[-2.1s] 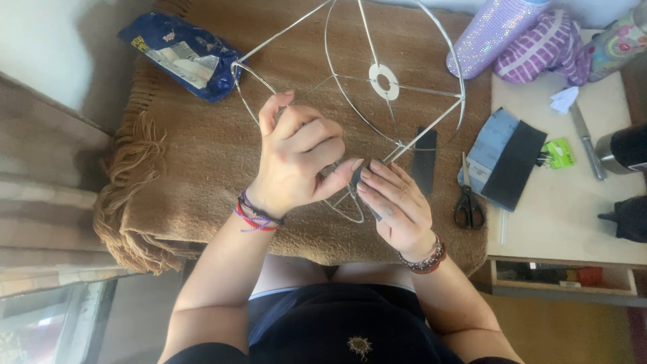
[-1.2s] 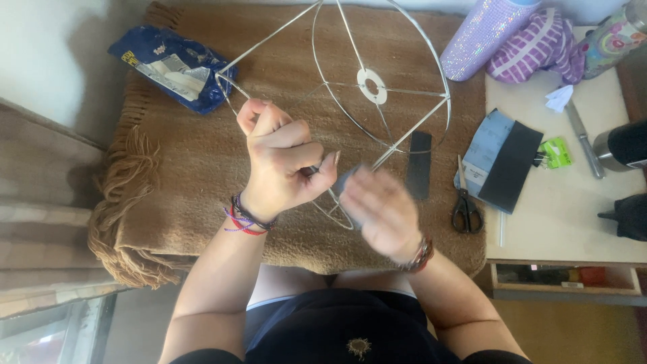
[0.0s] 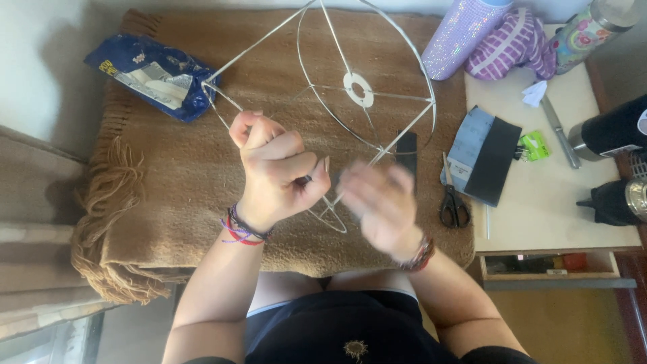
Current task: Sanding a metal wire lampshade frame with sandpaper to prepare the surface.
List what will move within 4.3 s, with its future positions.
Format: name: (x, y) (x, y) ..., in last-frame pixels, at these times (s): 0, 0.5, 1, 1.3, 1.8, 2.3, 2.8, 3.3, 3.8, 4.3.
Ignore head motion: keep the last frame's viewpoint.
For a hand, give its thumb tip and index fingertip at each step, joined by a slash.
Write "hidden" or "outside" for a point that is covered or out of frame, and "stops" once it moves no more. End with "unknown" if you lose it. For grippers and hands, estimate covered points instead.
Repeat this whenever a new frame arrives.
metal wire lampshade frame: (321, 104) (319, 105) (321, 104) (318, 105) (312, 115) (307, 128) (307, 123) (309, 122) (311, 121) (327, 123)
small folded sandpaper piece: (349, 187) (412, 125) (340, 184) (338, 191) (387, 181) (360, 176) (363, 178) (369, 172) (366, 165) (422, 119)
left hand: (321, 155)/(300, 180) (315, 152)/(294, 180) (317, 154)/(295, 181) (311, 147)/(288, 175) (290, 147)/(340, 148) (287, 165)/(333, 143) (288, 160)/(329, 133) (289, 160)/(330, 135) (287, 157)/(329, 136) (321, 185)/(342, 178)
right hand: (363, 203)/(339, 193) (411, 143)/(408, 125) (357, 203)/(337, 189) (360, 217)/(337, 210) (394, 188)/(396, 190) (367, 185)/(355, 173) (365, 179)/(354, 172) (380, 172)/(359, 163) (380, 180)/(359, 163) (420, 133)/(420, 117)

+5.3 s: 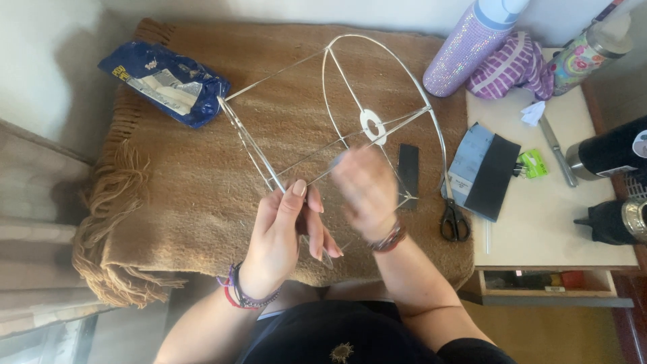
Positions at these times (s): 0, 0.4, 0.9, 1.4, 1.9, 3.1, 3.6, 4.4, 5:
small folded sandpaper piece: (340, 162) (396, 113) (325, 158) (341, 148) (385, 125) (412, 190) (392, 209) (373, 225) (382, 201)
left hand: (292, 186)/(320, 214) (289, 177)/(314, 204) (288, 175)/(312, 201) (293, 181)/(316, 209) (306, 191)/(330, 221) (338, 250)/(337, 248) (345, 261)/(341, 262) (344, 257)/(337, 259) (342, 246)/(335, 250)
right hand: (351, 197)/(333, 169) (395, 141)/(394, 115) (339, 199)/(321, 163) (347, 187)/(331, 159) (396, 161)/(380, 127) (419, 206)/(407, 190) (407, 215)/(392, 203) (381, 235)/(370, 225) (392, 228)/(381, 204)

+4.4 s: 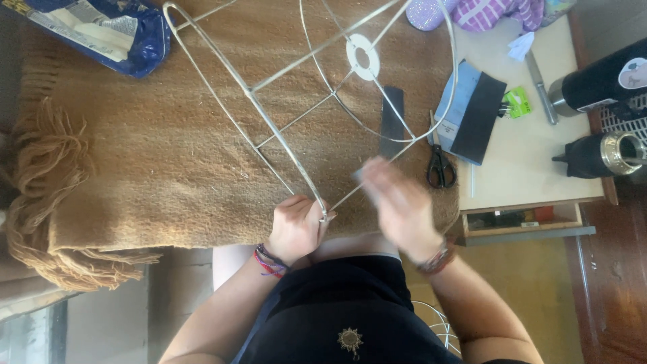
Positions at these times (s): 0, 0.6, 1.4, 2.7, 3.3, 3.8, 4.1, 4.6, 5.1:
metal wire lampshade frame: (313, 83) (300, 73) (297, 67) (293, 65) (292, 64) (296, 69) (340, 76) (338, 83) (323, 88)
small folded sandpaper piece: (361, 176) (370, 149) (365, 144) (384, 121) (385, 120) (330, 179) (350, 185) (378, 164) (363, 174)
left hand: (331, 213)/(323, 216) (329, 202)/(321, 207) (324, 195)/(319, 203) (319, 188)/(319, 202) (317, 186)/(316, 201) (325, 198)/(319, 204) (335, 206)/(325, 207) (330, 206)/(317, 204) (326, 205)/(315, 208)
right hand: (370, 186)/(358, 176) (382, 178)/(368, 152) (382, 163)/(365, 146) (395, 136)/(381, 122) (395, 140)/(380, 122) (346, 188)/(325, 182) (360, 199)/(339, 190) (387, 173)/(372, 160) (367, 176)/(348, 163)

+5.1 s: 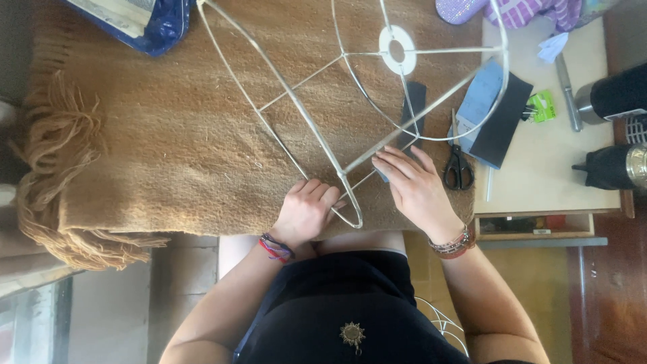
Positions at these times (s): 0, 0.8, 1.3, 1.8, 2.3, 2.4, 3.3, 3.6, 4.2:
metal wire lampshade frame: (349, 79) (347, 59) (341, 56) (340, 60) (339, 57) (340, 55) (345, 60) (357, 60) (380, 85)
small folded sandpaper piece: (383, 172) (403, 141) (397, 173) (396, 173) (371, 157) (361, 157) (363, 169) (346, 177) (320, 193)
left hand: (343, 201)/(331, 203) (321, 178)/(311, 177) (319, 182)/(307, 175) (320, 183)/(306, 178) (312, 184)/(306, 177) (312, 181)/(307, 175) (299, 185)/(280, 172) (302, 160)/(329, 154) (298, 156)/(330, 137)
right hand: (387, 174)/(369, 160) (410, 155)/(398, 142) (408, 174)/(408, 160) (401, 175)/(397, 176) (382, 162)/(380, 152) (370, 174)/(366, 146) (368, 162)/(358, 164) (354, 177)/(345, 174) (331, 204)/(315, 193)

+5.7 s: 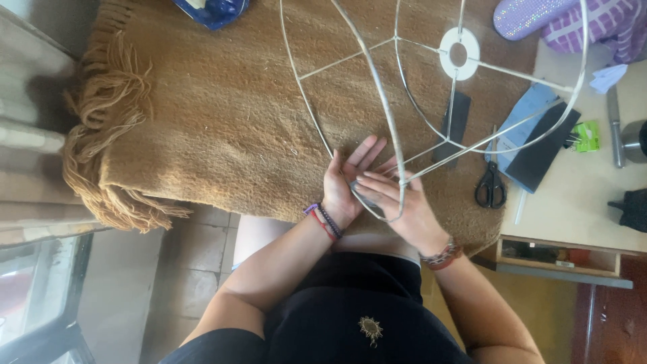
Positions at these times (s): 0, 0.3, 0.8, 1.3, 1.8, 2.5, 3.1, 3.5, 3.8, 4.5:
metal wire lampshade frame: (417, 79) (410, 75) (408, 74) (396, 65) (392, 56) (400, 71) (393, 69) stops
small folded sandpaper piece: (358, 189) (366, 180) (360, 187) (418, 146) (435, 138) (420, 145) (419, 143) (388, 164) (384, 166) (386, 169)
left hand: (337, 149)/(375, 136) (338, 149)/(376, 138) (339, 150)/(376, 139) (340, 148)/(374, 138) (351, 184)/(335, 179) (368, 188)/(356, 184) stops
right hand: (373, 192)/(354, 186) (384, 188)/(365, 182) (374, 193)/(355, 188) (431, 155)/(413, 144) (442, 143)/(430, 134) (433, 150)/(419, 141) (431, 150)/(418, 140) (400, 174)/(383, 167) stops

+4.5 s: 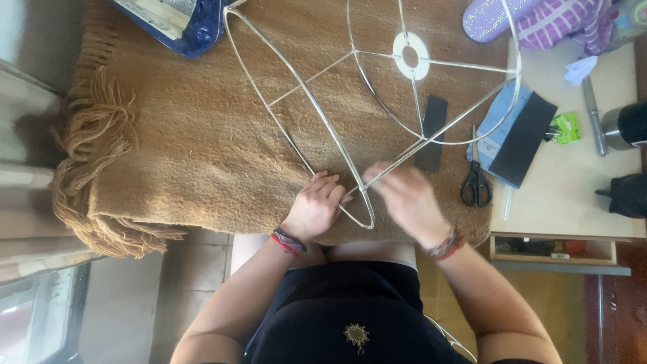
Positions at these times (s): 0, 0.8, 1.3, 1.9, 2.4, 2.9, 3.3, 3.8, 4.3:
metal wire lampshade frame: (365, 81) (363, 77) (340, 39) (352, 69) (367, 81) (371, 78) (376, 74) (381, 93) (374, 92)
small folded sandpaper piece: (369, 178) (405, 149) (431, 167) (446, 174) (444, 173) (442, 171) (452, 158) (505, 143) (508, 113)
left hand: (351, 196)/(339, 196) (350, 194)/(338, 194) (318, 167)/(318, 175) (264, 142)/(295, 169) (462, 179)/(446, 153) (299, 100)/(309, 90) (279, 134)/(305, 132) (301, 129)/(314, 83) (280, 163)/(304, 160)
right hand: (382, 183)/(366, 177) (414, 158)/(399, 146) (443, 173)/(431, 160) (459, 173)/(443, 149) (456, 168)/(426, 162) (445, 160)/(427, 174) (455, 145)/(439, 148) (504, 136)/(481, 122) (512, 102)/(493, 79)

